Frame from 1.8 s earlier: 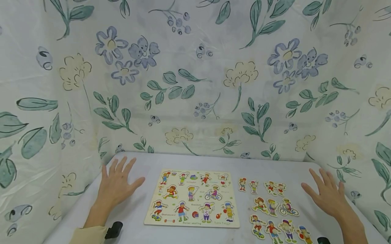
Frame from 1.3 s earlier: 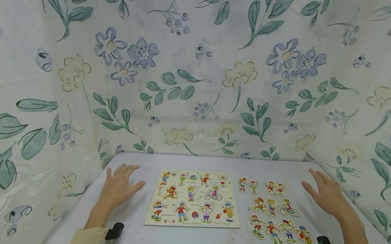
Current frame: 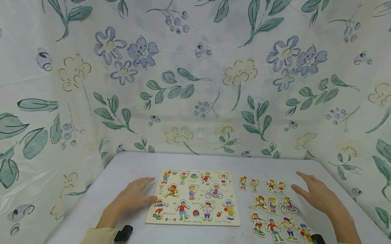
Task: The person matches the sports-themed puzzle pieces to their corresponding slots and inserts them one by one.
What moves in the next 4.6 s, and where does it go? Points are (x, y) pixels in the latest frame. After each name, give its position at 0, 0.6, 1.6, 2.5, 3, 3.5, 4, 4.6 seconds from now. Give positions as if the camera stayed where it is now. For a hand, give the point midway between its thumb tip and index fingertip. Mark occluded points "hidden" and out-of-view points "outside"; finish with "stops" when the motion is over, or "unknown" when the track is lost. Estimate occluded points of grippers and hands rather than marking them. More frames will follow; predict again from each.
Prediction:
right hand: (282, 178) (278, 180) (268, 182) (255, 184) (244, 184) (237, 182) (233, 183) (231, 184)

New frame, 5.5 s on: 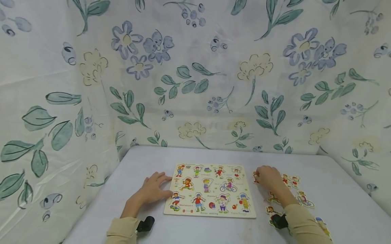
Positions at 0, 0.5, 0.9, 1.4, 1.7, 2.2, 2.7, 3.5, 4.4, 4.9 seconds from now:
basketball player puzzle piece: (256, 176) (256, 176) (256, 176) (254, 175) (252, 174) (245, 169) (229, 166) (208, 165) (188, 165) (180, 169)
right hand: (245, 177) (245, 176) (245, 176) (245, 175) (243, 173) (236, 168) (221, 166) (200, 165) (179, 165) (172, 167)

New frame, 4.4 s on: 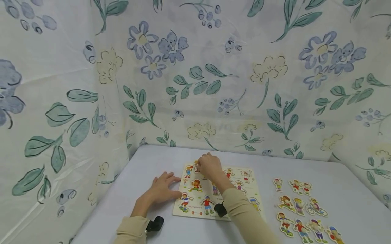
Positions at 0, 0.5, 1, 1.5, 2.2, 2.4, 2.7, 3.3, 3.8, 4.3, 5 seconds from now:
basketball player puzzle piece: (198, 166) (190, 169) stops
right hand: (188, 165) (181, 168) (180, 169) (180, 170) (180, 173) (179, 173) (181, 169) (185, 169) (196, 173) (204, 172) (217, 169)

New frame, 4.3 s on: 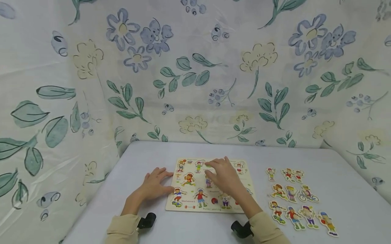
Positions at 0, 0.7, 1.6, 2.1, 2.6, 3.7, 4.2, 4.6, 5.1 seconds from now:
right hand: (195, 167) (209, 163) (228, 156) (239, 155) (251, 156) (261, 172) (260, 173) (260, 173) (258, 170)

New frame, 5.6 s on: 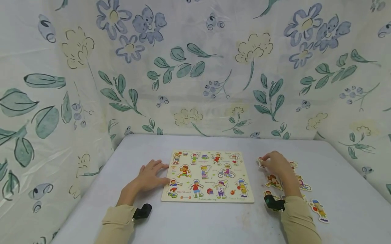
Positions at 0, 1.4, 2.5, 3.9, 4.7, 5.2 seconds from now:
green-shirted racket player puzzle piece: (261, 162) (247, 160) (230, 156) (198, 154) (194, 159) (194, 159)
right hand: (251, 162) (236, 160) (220, 155) (189, 153) (185, 157) (185, 158)

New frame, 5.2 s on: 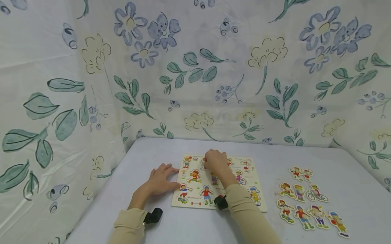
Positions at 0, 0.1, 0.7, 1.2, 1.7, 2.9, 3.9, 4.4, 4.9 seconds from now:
right hand: (196, 162) (195, 162) (196, 162) (196, 162) (198, 163) (263, 162) (285, 171) stops

